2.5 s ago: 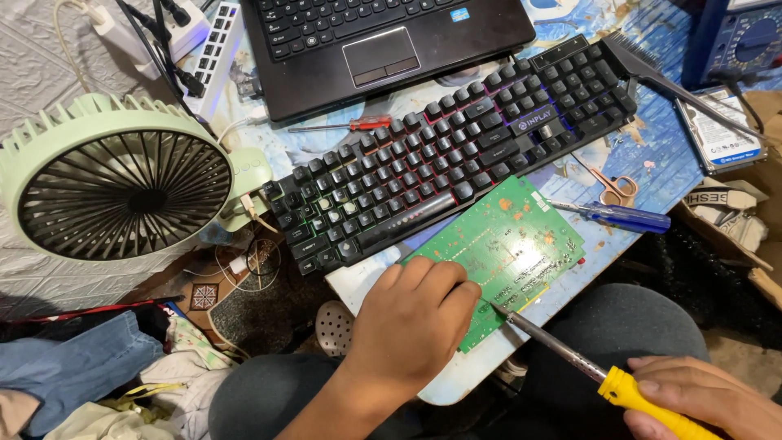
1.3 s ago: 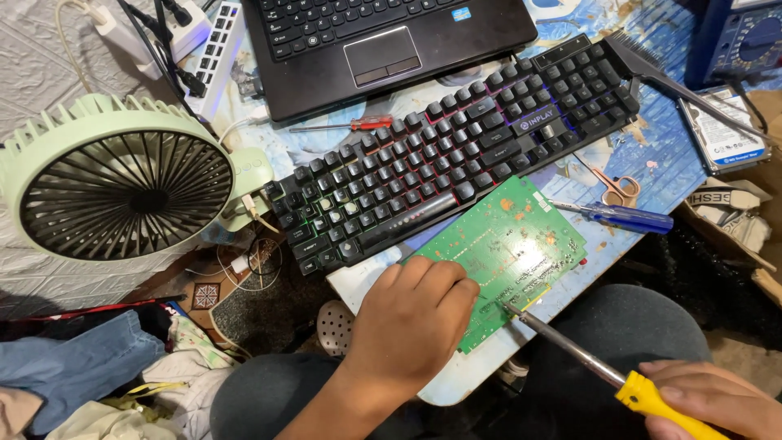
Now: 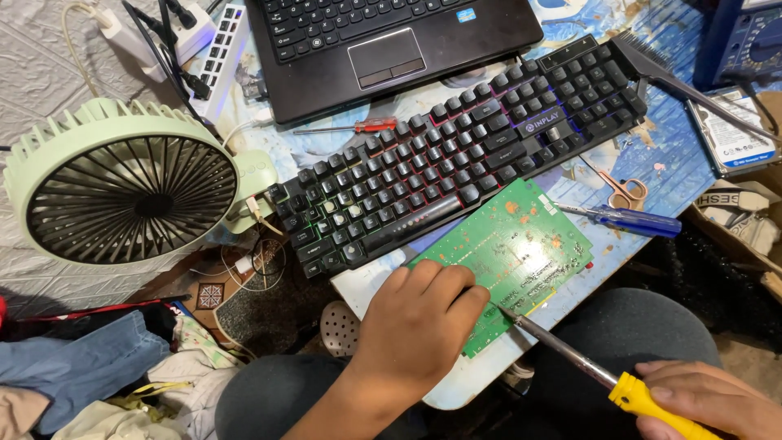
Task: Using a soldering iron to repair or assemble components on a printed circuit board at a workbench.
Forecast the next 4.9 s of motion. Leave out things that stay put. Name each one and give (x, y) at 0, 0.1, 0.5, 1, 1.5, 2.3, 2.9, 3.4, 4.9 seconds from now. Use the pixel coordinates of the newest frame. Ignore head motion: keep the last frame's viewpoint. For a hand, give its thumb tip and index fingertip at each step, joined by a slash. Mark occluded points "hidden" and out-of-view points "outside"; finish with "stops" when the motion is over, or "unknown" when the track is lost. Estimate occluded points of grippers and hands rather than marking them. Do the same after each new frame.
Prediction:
yellow-handled soldering iron: (617, 385) (617, 385) (617, 385) (624, 386) (618, 383) (614, 383) (614, 382) (614, 382) outside
thin solder wire: (494, 304) (494, 304) hidden hidden hidden (471, 285) (404, 272) hidden hidden
left hand: (466, 297)/(477, 295) (465, 297)/(477, 296) (465, 295)/(473, 295) (466, 297)/(478, 294) (465, 296)/(479, 296) (454, 297)/(459, 285) (430, 276)/(440, 267) (438, 275)/(441, 268) (439, 308)/(440, 306)
right hand: (637, 422)/(651, 383) (638, 422)/(651, 382) (637, 421)/(649, 383) (651, 421)/(664, 384) (638, 417)/(650, 380) (636, 418)/(647, 381) (634, 418)/(642, 378) (634, 416)/(644, 376) outside

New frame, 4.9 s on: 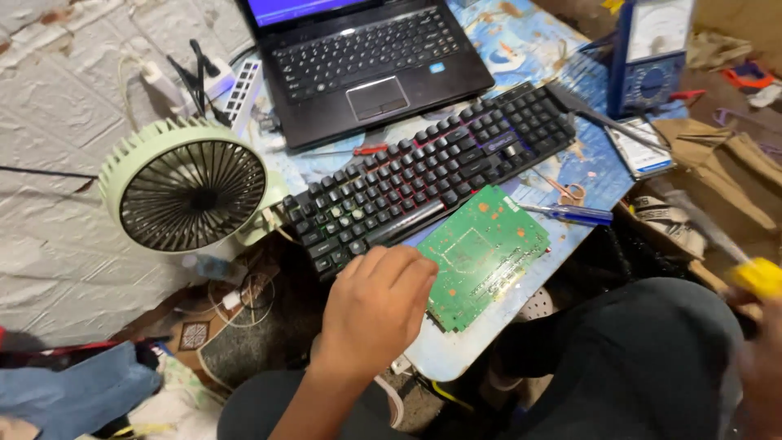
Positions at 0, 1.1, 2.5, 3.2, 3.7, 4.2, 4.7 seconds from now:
yellow-handled soldering iron: (744, 264) (581, 364) (571, 366) (571, 363) (572, 361) stops
left hand: (430, 273)/(432, 273) (449, 294)/(446, 294) (453, 290)/(448, 297) (453, 290)/(449, 298) (449, 288)/(445, 287) (453, 294)/(450, 292) (454, 296)/(452, 295)
right hand: (743, 310)/(761, 286) (612, 390)/(598, 359) (589, 398)/(578, 368) (590, 393)/(571, 367) (591, 389)/(572, 363) (596, 390)/(578, 361) (596, 389)/(579, 361)

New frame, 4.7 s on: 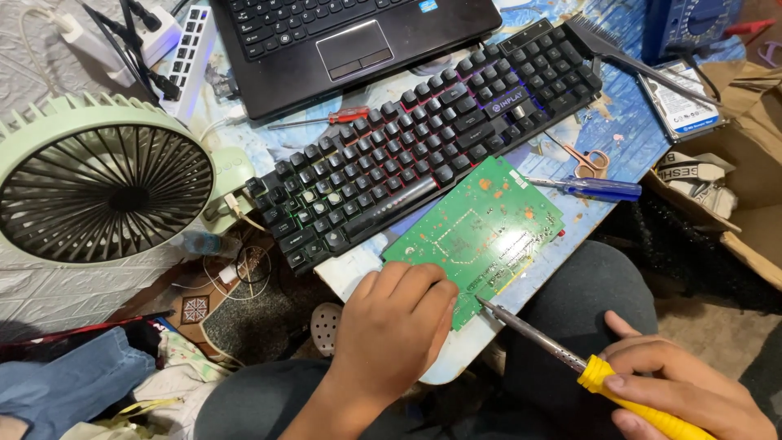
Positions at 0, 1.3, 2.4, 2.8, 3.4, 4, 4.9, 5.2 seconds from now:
yellow-handled soldering iron: (593, 373) (595, 371) (594, 371) (598, 374) (596, 372) (599, 369) (576, 379) (571, 381)
right hand: (616, 411)/(597, 379) (634, 400)/(610, 360) (627, 398)/(606, 357) (631, 408)/(615, 365) (627, 404)/(612, 361) (658, 408)/(630, 359) (622, 420)/(611, 383) (605, 413)/(584, 384)

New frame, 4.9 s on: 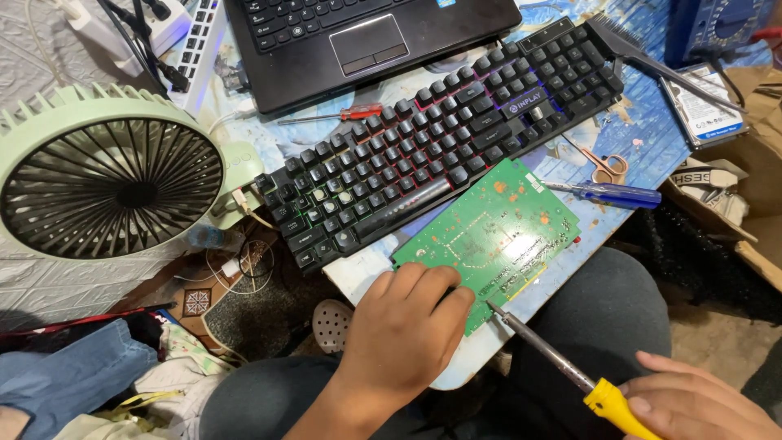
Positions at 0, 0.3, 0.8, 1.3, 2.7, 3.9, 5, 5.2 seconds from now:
yellow-handled soldering iron: (586, 387) (579, 388) (562, 388) (580, 387) (576, 386) (567, 386) (579, 386) (579, 386)
right hand: (634, 431)/(624, 393) (614, 422)/(593, 391) (614, 434)/(599, 415) (636, 435)/(611, 417) (627, 417)/(607, 393) (619, 430)/(601, 418) (626, 406)/(610, 400) (627, 405)/(614, 401)

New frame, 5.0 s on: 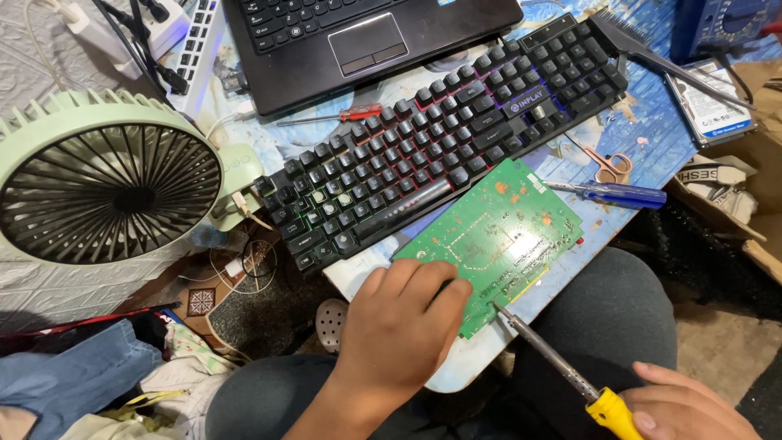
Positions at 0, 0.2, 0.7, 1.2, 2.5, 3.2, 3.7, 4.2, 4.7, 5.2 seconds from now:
yellow-handled soldering iron: (583, 386) (583, 386) (582, 386) (623, 368) (603, 380) (605, 380) (603, 380) (592, 381) (584, 384) (592, 384)
left hand: (455, 290)/(460, 291) (458, 291)/(463, 295) (459, 295)/(463, 297) (465, 297)/(463, 299) (458, 294)/(458, 298) (454, 304)/(464, 296) (455, 313)/(480, 303) stops
right hand: (630, 407)/(614, 401) (631, 406)/(618, 401) (629, 407)/(614, 399) (685, 405)/(649, 363) (616, 424)/(637, 373) (624, 416)/(643, 372) (624, 424)/(640, 375) (619, 427)/(634, 380) (604, 436)/(627, 391) (616, 430)/(635, 389)

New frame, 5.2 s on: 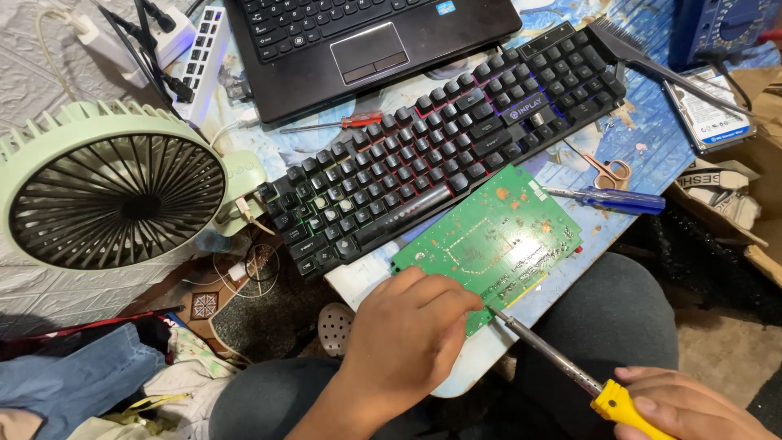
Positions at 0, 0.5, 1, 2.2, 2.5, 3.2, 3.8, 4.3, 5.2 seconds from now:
yellow-handled soldering iron: (591, 387) (591, 387) (593, 387) (594, 386) (595, 385) (596, 386) (594, 386) (595, 386) (615, 390)
right hand: (616, 434)/(634, 392) (613, 434)/(634, 392) (615, 430)/(634, 388) (614, 424)/(633, 384) (620, 426)/(627, 384) (623, 426)/(633, 381) (613, 427)/(624, 387) (615, 423)/(626, 383) (641, 436)/(658, 393)

